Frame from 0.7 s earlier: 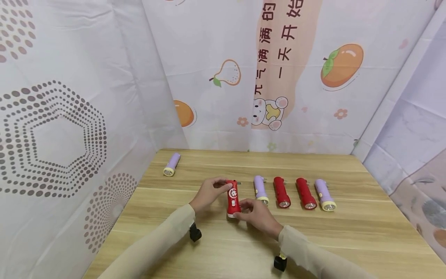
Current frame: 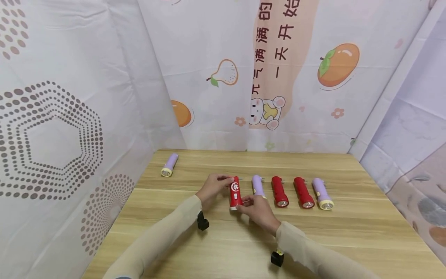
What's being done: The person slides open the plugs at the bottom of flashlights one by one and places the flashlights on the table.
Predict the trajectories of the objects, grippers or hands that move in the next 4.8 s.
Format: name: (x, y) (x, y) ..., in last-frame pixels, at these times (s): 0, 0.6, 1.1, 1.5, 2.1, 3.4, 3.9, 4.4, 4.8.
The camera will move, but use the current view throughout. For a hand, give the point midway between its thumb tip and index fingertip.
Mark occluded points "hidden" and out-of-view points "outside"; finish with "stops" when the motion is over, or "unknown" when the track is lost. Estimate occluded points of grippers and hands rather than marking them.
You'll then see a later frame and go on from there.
left hand: (232, 180) (232, 179) (232, 180) (232, 181) (231, 182) (215, 187) (198, 179) (179, 172) (167, 167)
right hand: (236, 207) (237, 203) (237, 201) (238, 201) (238, 200) (229, 197) (217, 195) (204, 195) (197, 194)

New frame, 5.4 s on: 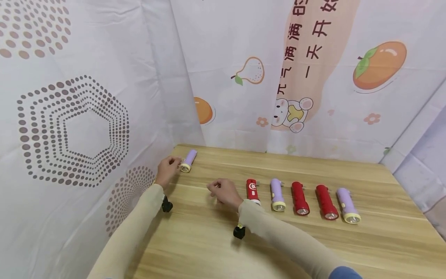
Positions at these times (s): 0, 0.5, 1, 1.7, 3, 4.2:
left hand: (177, 160) (173, 158) (174, 158) (179, 155) (184, 161) (181, 151)
right hand: (206, 189) (196, 186) (188, 184) (185, 179) (186, 172) (185, 173)

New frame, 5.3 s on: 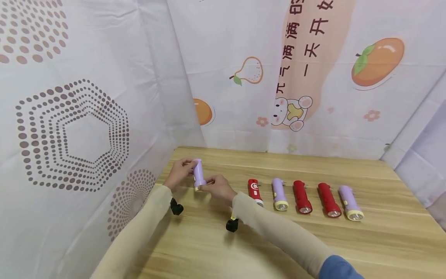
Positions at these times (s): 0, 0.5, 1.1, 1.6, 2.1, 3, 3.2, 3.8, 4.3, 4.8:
purple flashlight with yellow rim: (199, 175) (207, 183) (217, 193) (226, 201) (231, 207) (236, 209) (237, 210) (239, 215) stops
left hand: (193, 162) (202, 169) (212, 179) (220, 187) (226, 192) (233, 196) (234, 198) (237, 207) (238, 214) (237, 213)
right hand: (198, 188) (207, 197) (218, 208) (227, 216) (233, 222) (238, 222) (238, 223) stops

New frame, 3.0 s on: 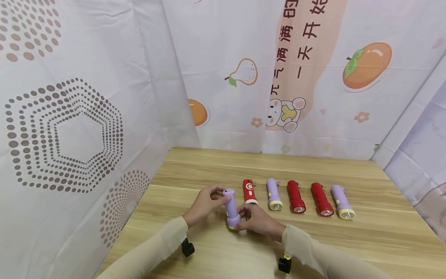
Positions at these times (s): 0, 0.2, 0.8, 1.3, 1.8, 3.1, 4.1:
purple flashlight with yellow rim: (231, 209) (232, 210) (234, 215) stops
left hand: (228, 196) (229, 198) (232, 207) (233, 213) (233, 213) (232, 206) (233, 208)

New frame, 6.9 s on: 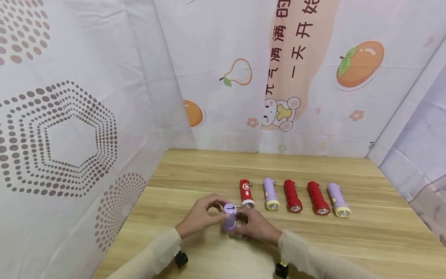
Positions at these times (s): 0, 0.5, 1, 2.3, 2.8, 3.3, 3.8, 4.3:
purple flashlight with yellow rim: (230, 218) (230, 217) (227, 213) (223, 197) stops
left hand: (228, 213) (228, 213) (226, 201) (220, 181) (220, 178) (221, 178) (221, 180) (221, 183)
right hand: (228, 228) (227, 228) (226, 226) (221, 213) (222, 207) stops

